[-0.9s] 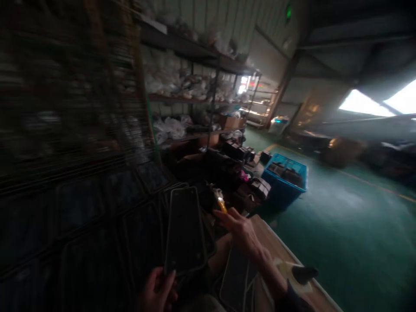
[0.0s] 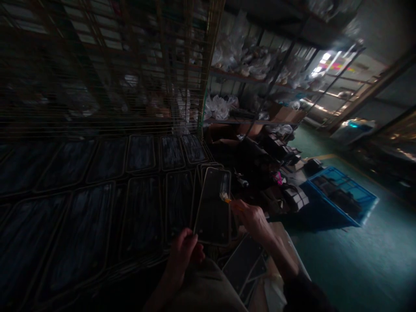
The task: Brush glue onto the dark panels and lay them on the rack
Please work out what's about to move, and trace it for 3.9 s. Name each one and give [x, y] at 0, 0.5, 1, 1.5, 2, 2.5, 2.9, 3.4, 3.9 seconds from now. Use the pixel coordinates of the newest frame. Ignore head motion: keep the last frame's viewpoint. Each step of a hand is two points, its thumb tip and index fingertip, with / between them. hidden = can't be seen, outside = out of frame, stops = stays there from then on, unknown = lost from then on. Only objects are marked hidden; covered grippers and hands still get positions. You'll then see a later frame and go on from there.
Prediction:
yellow-handled glue brush: [229, 200] [223, 235] [220, 178] [212, 206] [227, 193] [224, 188] [230, 222] [234, 239] [224, 199]
right hand: [234, 207]/[230, 205] [234, 227]/[228, 231] [229, 177]/[226, 178] [221, 212]/[216, 209] [240, 191]/[235, 191] [229, 194]/[225, 192] [245, 222]/[237, 219] [248, 242]/[240, 239] [237, 195]/[230, 196]

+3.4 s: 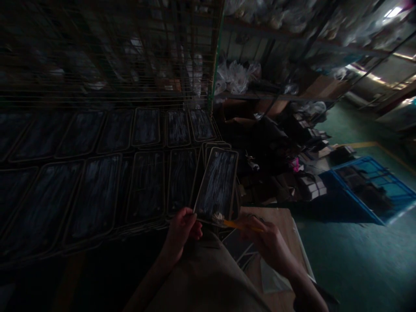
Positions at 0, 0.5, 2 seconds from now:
yellow-handled glue brush: [231, 224] [225, 182] [246, 192]
right hand: [245, 229]/[237, 225] [240, 179]/[233, 180] [254, 202]/[248, 197]

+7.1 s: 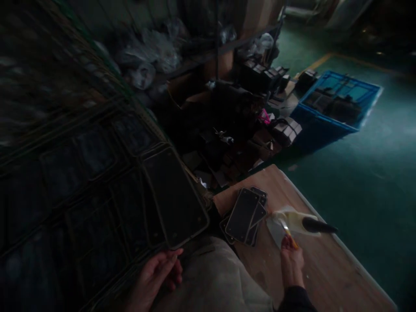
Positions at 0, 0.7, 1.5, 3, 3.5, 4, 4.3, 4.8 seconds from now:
yellow-handled glue brush: hidden [169, 168] [157, 206] [155, 247] [144, 158] [169, 222] [175, 217] [174, 250]
dark rounded panel: [176, 196] [170, 197] [165, 198] [159, 196] [165, 195] [162, 197] [162, 198] [164, 196]
left hand: [175, 255]/[181, 253] [155, 249]/[163, 250] [152, 247]/[160, 252] [150, 250]/[159, 251] [154, 248]/[161, 247] [153, 249]/[159, 252] [152, 251]/[158, 254] [155, 249]/[162, 253]

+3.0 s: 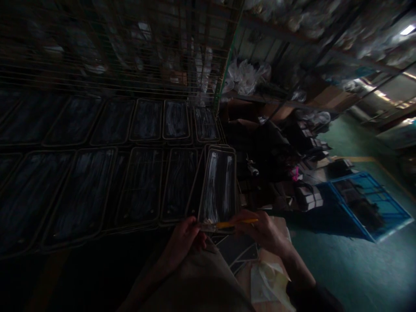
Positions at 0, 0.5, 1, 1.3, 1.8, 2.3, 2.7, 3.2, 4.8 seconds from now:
yellow-handled glue brush: [224, 225] [237, 157] [239, 214] [243, 214] [238, 237] [251, 185] [262, 207] [266, 196] [253, 193]
dark rounded panel: [218, 186] [220, 189] [220, 189] [220, 189] [221, 189] [220, 190] [222, 190] [225, 185] [134, 187]
left hand: [203, 223]/[202, 229] [202, 223]/[201, 226] [204, 224]/[201, 229] [206, 225]/[203, 230] [207, 225]/[205, 232] [208, 227]/[202, 224] [213, 225]/[209, 224] [212, 215]/[212, 207] unknown
right hand: [238, 220]/[232, 220] [243, 162]/[239, 159] [253, 220]/[246, 215] [261, 223]/[253, 218] [255, 244]/[248, 239] [261, 196]/[255, 191] [279, 214]/[271, 210] [253, 207]/[249, 196] [236, 205]/[233, 197]

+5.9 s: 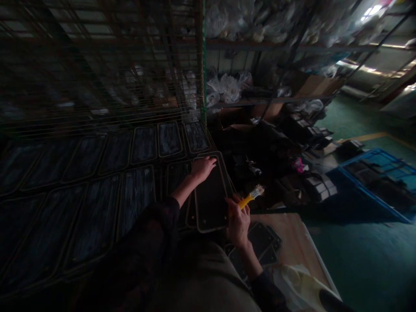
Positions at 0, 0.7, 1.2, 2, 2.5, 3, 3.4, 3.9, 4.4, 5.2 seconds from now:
yellow-handled glue brush: [248, 199] [248, 199] [248, 199] [246, 200] [242, 199] [246, 202] [247, 217] [256, 196] [234, 181] [214, 166]
left hand: [215, 166]/[217, 162] [217, 166]/[217, 168] [209, 162]/[209, 167] [187, 234]/[190, 238] [164, 236]/[170, 250] [169, 254]/[167, 261] [168, 251]/[174, 257] [171, 255]/[178, 252] [202, 229]/[208, 237] [195, 230]/[199, 241]
right hand: [233, 208]/[227, 200] [233, 208]/[227, 200] [233, 208]/[227, 201] [232, 209]/[227, 200] [227, 208]/[227, 198] [229, 210]/[226, 199] [231, 231]/[225, 217] [247, 219]/[243, 201] [238, 200]/[231, 189] [217, 172]/[213, 169]

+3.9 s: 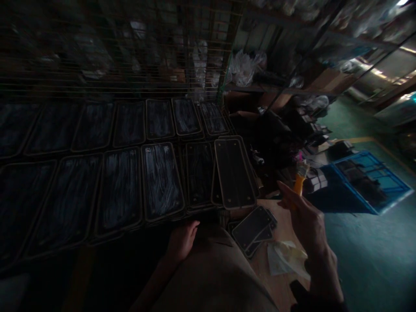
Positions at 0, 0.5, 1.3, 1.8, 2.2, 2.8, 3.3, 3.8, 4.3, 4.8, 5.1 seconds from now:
yellow-handled glue brush: [299, 182] [276, 166] [248, 151] [255, 192] [246, 200] [236, 190] [236, 145] [240, 166] [238, 163] [247, 189] [249, 166]
left hand: [198, 229]/[203, 226] [236, 208]/[235, 215] [226, 208]/[227, 218] [225, 207]/[227, 217] stops
right hand: [288, 201]/[281, 186] [280, 184]/[271, 174] [251, 157]/[246, 153] [264, 199]/[256, 195] [258, 192]/[251, 195] [246, 176]/[242, 180] [243, 142]/[240, 143] [249, 163]/[243, 163] [247, 170]/[241, 167] [260, 180]/[254, 182] [259, 170]/[253, 169]

